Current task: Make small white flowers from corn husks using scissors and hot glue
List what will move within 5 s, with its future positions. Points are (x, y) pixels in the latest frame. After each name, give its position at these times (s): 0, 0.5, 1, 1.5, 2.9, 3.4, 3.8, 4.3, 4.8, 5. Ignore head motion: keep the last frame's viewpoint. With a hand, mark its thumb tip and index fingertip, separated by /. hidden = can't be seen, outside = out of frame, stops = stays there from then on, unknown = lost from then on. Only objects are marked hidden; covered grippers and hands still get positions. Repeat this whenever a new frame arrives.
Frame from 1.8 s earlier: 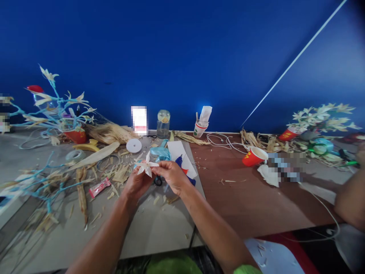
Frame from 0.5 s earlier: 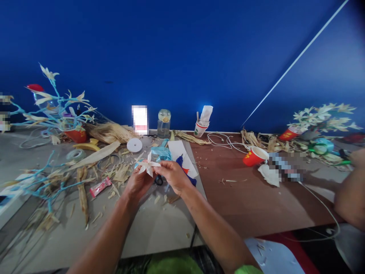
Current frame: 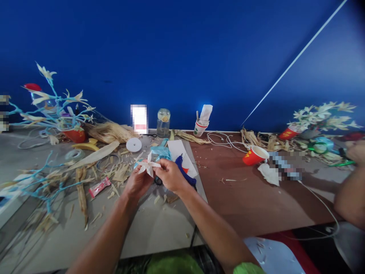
white corn husk flower: (148, 165) (147, 165) (150, 166) (152, 167) (142, 160) (149, 163) (151, 163) (153, 160) (153, 161) (159, 165)
left hand: (151, 166)/(149, 164) (152, 167)/(148, 169) (150, 166)/(150, 165) (152, 167)/(152, 166) (149, 162)/(151, 168) (154, 166)/(154, 168) (155, 165)/(154, 166) (153, 164)/(154, 162) (153, 164)/(154, 168) (158, 168)/(157, 172)
right hand: (155, 169)/(156, 171) (172, 156)/(172, 161) (168, 154)/(163, 161) (163, 156)/(168, 164) (148, 173)/(149, 178) (152, 168)/(153, 163) (153, 166)/(154, 164) (154, 164)/(157, 166) (169, 154)/(167, 153) (167, 153)/(164, 152)

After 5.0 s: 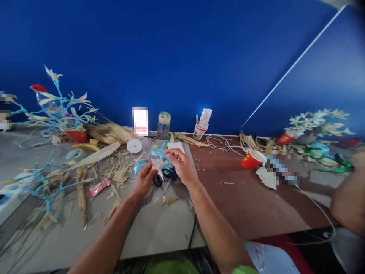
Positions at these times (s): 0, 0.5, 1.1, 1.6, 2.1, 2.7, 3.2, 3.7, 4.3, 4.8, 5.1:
white corn husk flower: (159, 166) (160, 167) (160, 167) (158, 167) (160, 169) (160, 170) (158, 168) (145, 161) (145, 159) (147, 162) (148, 162)
left hand: (158, 169)/(157, 173) (160, 170)/(160, 171) (158, 170)/(160, 172) (159, 170)/(158, 169) (159, 171)/(160, 171) (159, 170)/(160, 172) (158, 170)/(158, 170) (149, 164)/(145, 167) (149, 162)/(149, 165) (151, 165)/(150, 170) (151, 165)/(150, 166)
right hand: (167, 155)/(164, 154) (162, 162)/(160, 163) (163, 164)/(166, 165) (165, 162)/(165, 160) (165, 164)/(164, 162) (165, 164)/(165, 167) (163, 165)/(165, 167) (160, 164)/(163, 168) (161, 163)/(157, 163) (165, 162)/(165, 168) (171, 155)/(173, 165)

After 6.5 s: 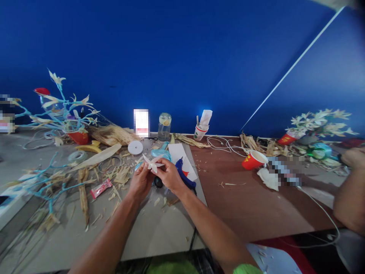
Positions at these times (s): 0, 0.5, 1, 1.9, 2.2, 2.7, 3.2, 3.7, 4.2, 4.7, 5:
white corn husk flower: (152, 164) (157, 161) (157, 158) (165, 153) (163, 153) (149, 155) (138, 154) (137, 154) (136, 159) (143, 160) (149, 162)
light blue ribbon: (161, 153) (161, 153) (161, 153) (161, 153) (161, 153) (161, 153) (154, 155) (160, 153) (156, 162) stops
white ribbon spool: (135, 148) (135, 148) (135, 148) (135, 148) (135, 148) (135, 148) (135, 148) (135, 148) (135, 148) (145, 141) (147, 143)
left hand: (151, 164)/(153, 165) (157, 167)/(158, 167) (158, 167)/(159, 169) (156, 166)/(157, 169) (155, 167)/(155, 167) (152, 164)/(152, 164) (144, 161)/(144, 160) (145, 161)/(145, 163) (143, 163)/(144, 163) (147, 166)/(149, 167) (152, 168)/(154, 169)
right hand: (151, 169)/(152, 167) (157, 164)/(157, 165) (158, 164)/(159, 163) (165, 158)/(167, 160) (162, 159)/(164, 161) (152, 158)/(154, 156) (155, 158)/(156, 153) (166, 135)/(163, 140) (139, 144)/(142, 135) (143, 139)/(142, 134) (147, 141)/(148, 136)

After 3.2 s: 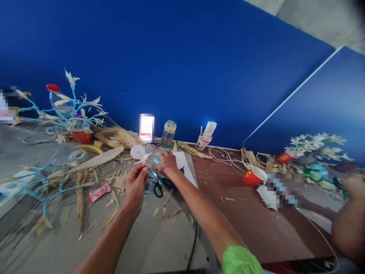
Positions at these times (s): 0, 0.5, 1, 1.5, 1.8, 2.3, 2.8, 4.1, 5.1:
white corn husk flower: (143, 160) (141, 160) (140, 165) (147, 167) (153, 170) (162, 176) (157, 174) (160, 174) (124, 161)
light blue ribbon: (156, 161) (165, 161) (159, 170) (159, 170) (159, 170) (159, 170) (159, 170) (159, 170) (166, 160)
white ribbon spool: (137, 151) (137, 151) (137, 151) (148, 146) (150, 149) (145, 150) (146, 153) stops
left hand: (148, 168)/(147, 167) (149, 168)/(148, 170) (147, 170)/(148, 170) (151, 173)/(152, 174) (155, 176)/(157, 177) (161, 182)/(164, 187) (159, 182)/(162, 185) (159, 182)/(163, 186) (134, 166)/(133, 167)
right hand: (157, 165)/(158, 159) (173, 144)/(169, 149) (143, 149)/(147, 140) (148, 144)/(147, 139) (151, 147)/(152, 142) (136, 158)/(140, 161) (145, 144)/(146, 144) (149, 148)/(145, 148) (175, 145)/(178, 138)

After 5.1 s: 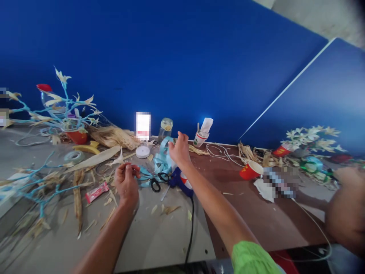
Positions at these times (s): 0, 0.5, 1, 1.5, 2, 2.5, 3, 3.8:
white corn husk flower: (119, 160) (112, 161) (126, 160) (144, 161) (147, 167) (149, 170) (154, 177) (171, 214)
light blue ribbon: (163, 158) (149, 168) (174, 127) (180, 116) (159, 122) (180, 155) (185, 157) (148, 171)
white ribbon spool: (143, 151) (143, 151) (143, 151) (143, 151) (143, 151) (143, 151) (143, 151) (147, 170)
left hand: (130, 165)/(129, 166) (126, 165)/(127, 165) (138, 166)/(137, 167) (152, 169)/(153, 169) (156, 176)/(157, 176) (153, 179)/(154, 181) (154, 188)/(155, 193) (167, 222)/(169, 234)
right hand: (171, 142)/(174, 135) (149, 167)/(151, 171) (186, 110)/(182, 113) (205, 82)/(194, 82) (176, 87)/(168, 88) (211, 125)/(210, 126) (212, 128)/(214, 126) (152, 176)/(151, 156)

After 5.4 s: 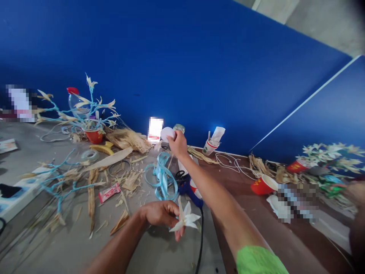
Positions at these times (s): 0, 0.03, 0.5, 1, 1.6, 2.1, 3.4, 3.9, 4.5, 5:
white corn husk flower: (185, 218) (185, 218) (185, 218) (183, 216) (166, 169) (167, 171) (173, 171) (176, 174) (171, 170) (168, 167)
white ribbon spool: (168, 135) (169, 134) (167, 146) (155, 149) stops
left hand: (181, 228)/(181, 240) (181, 228)/(181, 240) (184, 228)/(181, 239) (181, 225)/(180, 236) (172, 181)/(173, 181) (170, 180)/(171, 181) (173, 181)/(172, 176) (174, 182)/(174, 177) (172, 178)/(173, 175) (171, 176)/(168, 174)
right hand: (169, 136)/(173, 134) (170, 135)/(174, 134) (170, 145)/(168, 149) (157, 146)/(157, 148) (176, 165)/(175, 165) (177, 176)/(176, 175) (181, 178)/(183, 179) (181, 176)/(182, 177) (183, 172)/(180, 172) (188, 195)/(192, 187)

